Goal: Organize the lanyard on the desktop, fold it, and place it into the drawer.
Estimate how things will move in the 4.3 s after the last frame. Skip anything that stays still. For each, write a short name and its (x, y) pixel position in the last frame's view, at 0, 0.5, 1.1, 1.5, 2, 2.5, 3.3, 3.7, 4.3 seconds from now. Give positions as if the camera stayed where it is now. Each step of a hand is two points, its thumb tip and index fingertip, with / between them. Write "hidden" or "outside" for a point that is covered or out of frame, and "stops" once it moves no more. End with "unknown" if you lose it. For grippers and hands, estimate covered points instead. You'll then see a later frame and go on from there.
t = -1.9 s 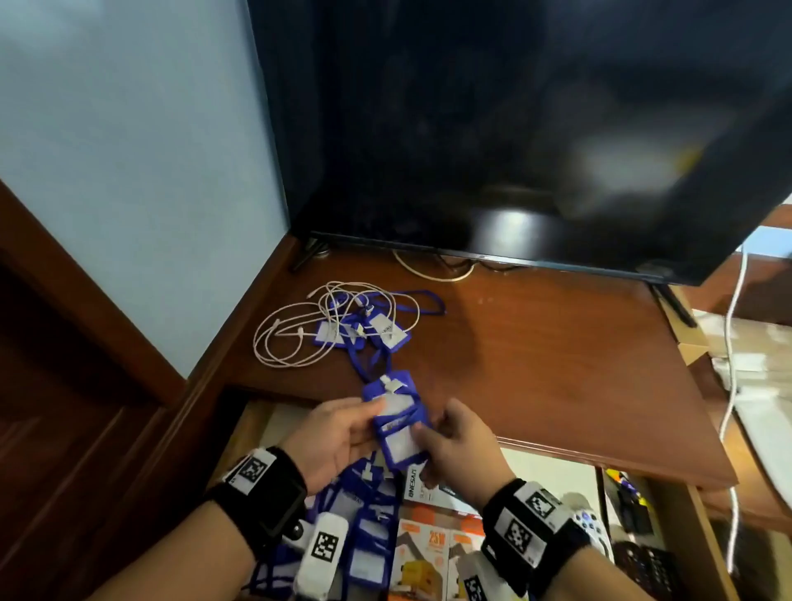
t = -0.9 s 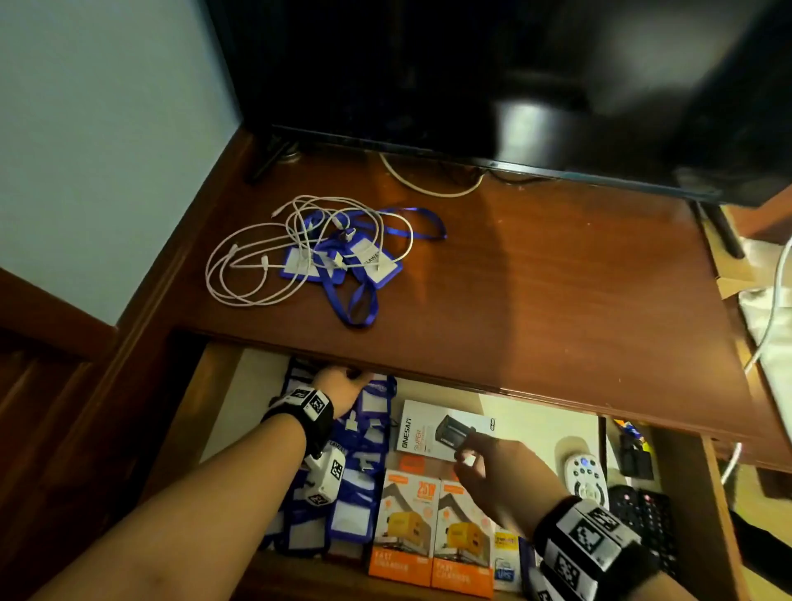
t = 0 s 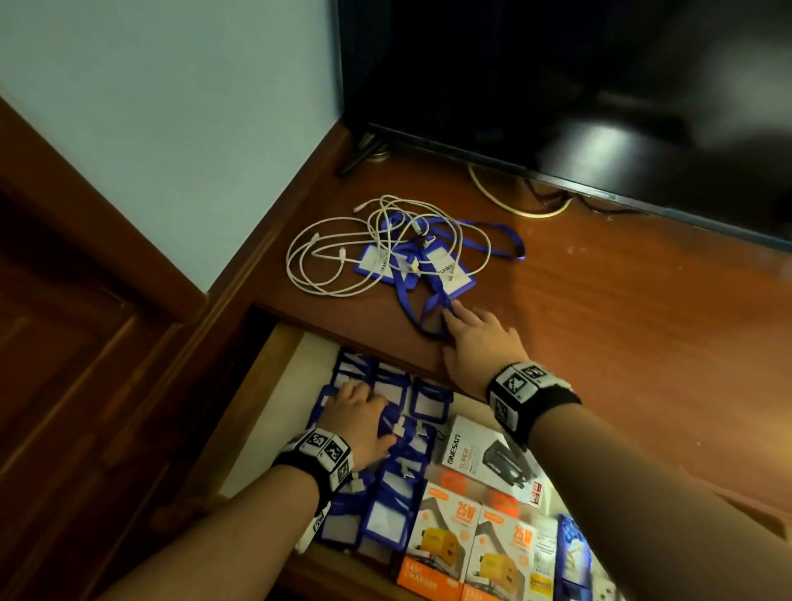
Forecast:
blue lanyard with badge holder: (386, 265) (415, 311) (426, 309) (475, 305) (700, 347) (627, 315) (782, 183) (646, 262) outside
left hand: (394, 435)/(383, 399) (383, 413)/(383, 397) (409, 298)/(421, 273) (407, 278)/(407, 256) (420, 273)/(426, 249) (661, 279)/(668, 262) outside unknown
right hand: (447, 349)/(443, 309) (495, 417)/(488, 385) (480, 379)/(488, 375) (594, 350)/(606, 356) (746, 183)/(774, 194) outside outside (697, 269)/(701, 235) outside

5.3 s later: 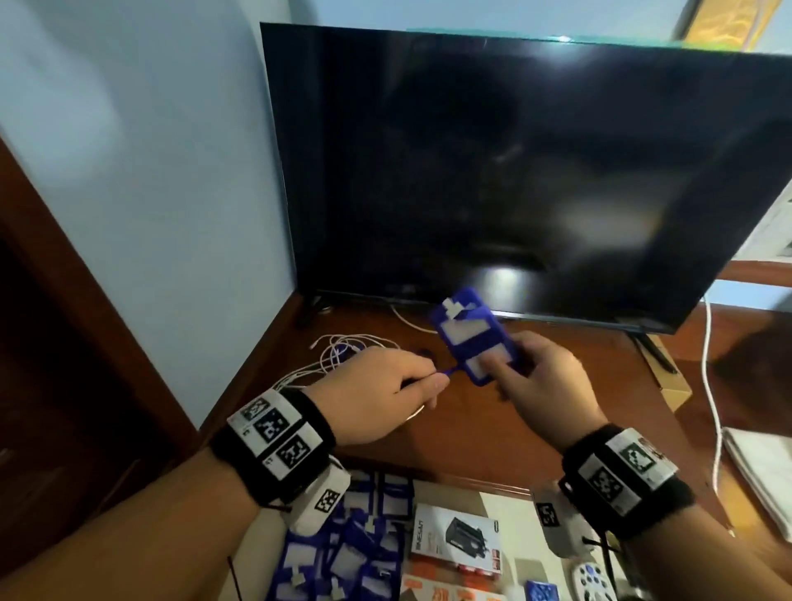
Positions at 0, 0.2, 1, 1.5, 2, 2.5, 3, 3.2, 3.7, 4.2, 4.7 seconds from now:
blue lanyard with badge holder: (473, 336) (412, 427) (351, 453) (327, 517) (309, 533) (309, 531) (309, 535) (311, 534) hidden hidden hidden
blue lanyard with badge holder: (380, 366) (380, 366) (380, 366) (380, 366) (380, 366) (382, 373) (392, 393) (396, 394) (417, 347) (518, 153) (556, 150)
left hand: (446, 376)/(428, 404) (416, 404)/(397, 404) (331, 436)/(347, 425) (314, 515)/(314, 511) (304, 515)/(299, 514) (307, 511)/(298, 496) (299, 526)/(288, 521) (302, 523)/(293, 516) (327, 428)/(321, 439) (386, 382)/(371, 352) (496, 264)/(473, 231)
right hand: (486, 356)/(494, 361) (427, 436)/(426, 431) (366, 476)/(370, 476) (337, 531)/(350, 551) (385, 402)/(389, 372) (379, 416)/(385, 386) (387, 408)/(405, 388) (390, 414)/(414, 385) (421, 342)/(427, 341) (538, 153)/(550, 166) (591, 142)/(594, 156)

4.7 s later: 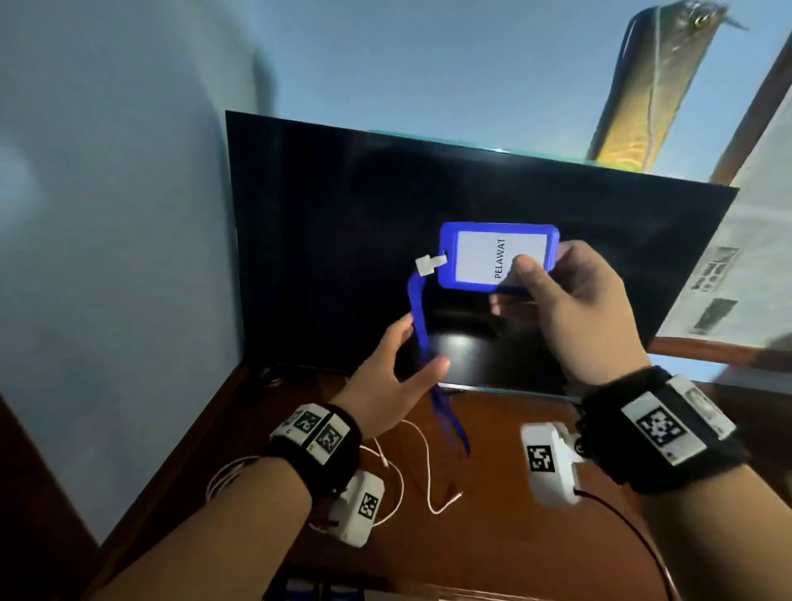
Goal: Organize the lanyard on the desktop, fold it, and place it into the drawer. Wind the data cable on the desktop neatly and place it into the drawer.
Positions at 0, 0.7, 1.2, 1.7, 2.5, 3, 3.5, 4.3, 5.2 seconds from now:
blue lanyard with badge holder: (497, 258) (415, 412) (459, 407) (444, 410) (347, 517) outside outside outside hidden
long white data cable: (390, 477) (390, 477) (390, 477) (390, 477) (390, 477) (390, 477) (390, 477) (303, 477) (373, 311)
left hand: (447, 361)/(425, 322) (474, 294)/(436, 303) (476, 466)/(447, 491) (398, 474)/(379, 512) (321, 515)/(336, 497) outside (271, 591)/outside (280, 582)/(264, 575) (342, 356)/(339, 368)
right hand: (527, 259)/(530, 269) (447, 418)/(453, 422) (478, 415)/(485, 422) (461, 427)/(468, 437) (367, 538)/(362, 525) outside (379, 557)/(394, 577) (374, 537)/(370, 514) (428, 254)/(424, 257)

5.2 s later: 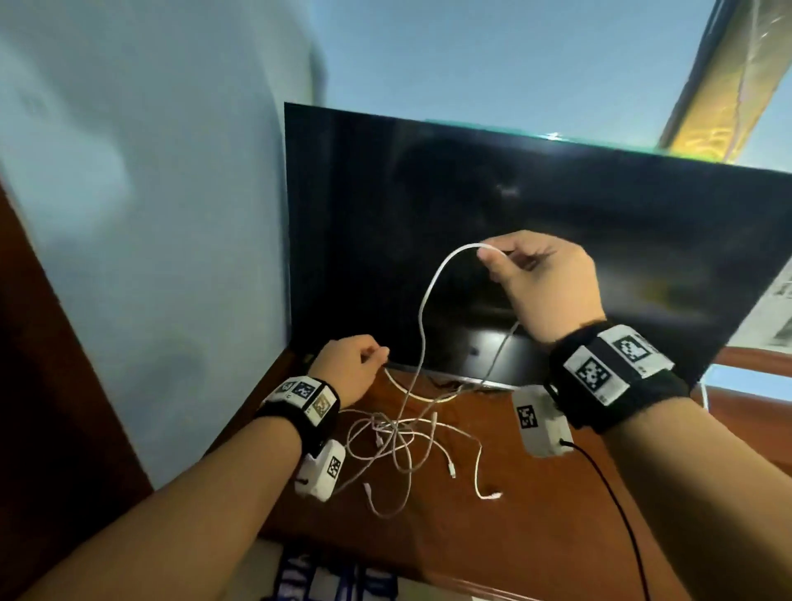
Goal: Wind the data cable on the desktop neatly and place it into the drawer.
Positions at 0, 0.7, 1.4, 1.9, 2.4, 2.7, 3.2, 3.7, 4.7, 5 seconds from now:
long white data cable: (427, 304) (537, 272) (495, 272) (508, 341) (430, 348) (482, 381) (461, 415) (450, 401) (526, 446) (509, 415)
left hand: (388, 347)/(385, 359) (439, 255)/(430, 276) (310, 224)/(295, 236) (467, 334)/(457, 368) (361, 273)/(343, 275) (462, 351)/(439, 392) (450, 345)/(450, 379) (431, 310)/(389, 344) (512, 422)/(495, 484) (492, 322)/(444, 382)
right hand: (486, 247)/(481, 251) (652, 294)/(667, 303) (667, 378)/(681, 422) (531, 339)/(539, 359) (546, 394)/(547, 417) (513, 377)/(518, 398) (484, 403)/(485, 427) (460, 454)/(474, 488) (521, 384)/(523, 422) (522, 385)/(520, 466)

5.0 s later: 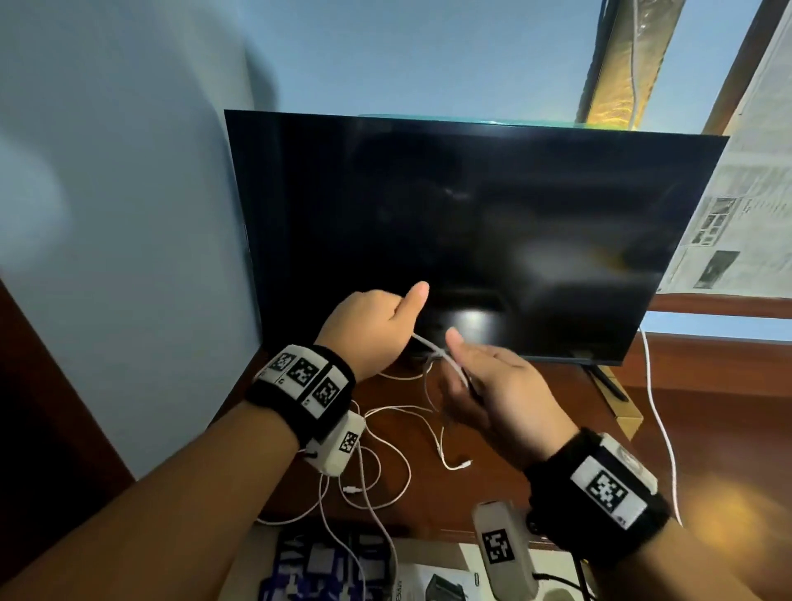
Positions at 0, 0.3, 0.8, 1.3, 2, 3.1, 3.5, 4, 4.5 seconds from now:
long white data cable: (433, 349) (501, 322) (446, 355) (459, 325) (464, 324) (502, 301) (434, 368) (526, 311) (414, 391)
left hand: (425, 284)/(392, 341) (457, 375)/(435, 427) (429, 261)/(398, 321) (431, 335)/(443, 374) (436, 364)/(428, 418) (443, 391)/(430, 428) (418, 308)/(378, 353) (446, 414)/(424, 457) (385, 306)/(353, 360)
right hand: (447, 328)/(451, 394) (524, 251)/(500, 277) (461, 302)/(441, 364) (495, 290)/(479, 333) (486, 282)/(477, 311) (500, 274)/(487, 285) (441, 344)/(438, 401) (542, 274)/(520, 281) (432, 358)/(419, 416)

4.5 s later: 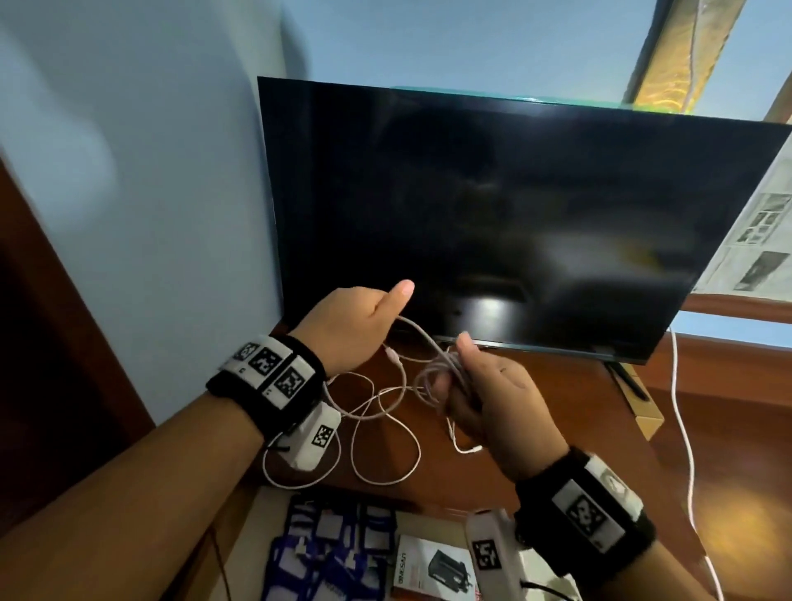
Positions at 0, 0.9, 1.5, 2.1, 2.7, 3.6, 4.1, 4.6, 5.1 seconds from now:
long white data cable: (436, 369) (421, 375) (449, 374) (426, 401) (391, 439) (381, 395) (388, 382) (386, 381) (393, 394)
left hand: (411, 282)/(375, 334) (429, 351)/(449, 399) (352, 333)/(367, 328) (416, 389)/(423, 362) (380, 405)/(400, 416) (357, 364)/(376, 388) (369, 357)/(374, 371) (373, 356)/(368, 378) (383, 379)/(392, 376)
right hand: (456, 337)/(439, 394) (445, 354)/(447, 408) (458, 330)/(473, 376) (442, 346)/(449, 390) (402, 394)/(396, 431) (402, 417)/(395, 420) (412, 407)/(404, 387) (400, 410)/(399, 388) (401, 401)/(416, 396)

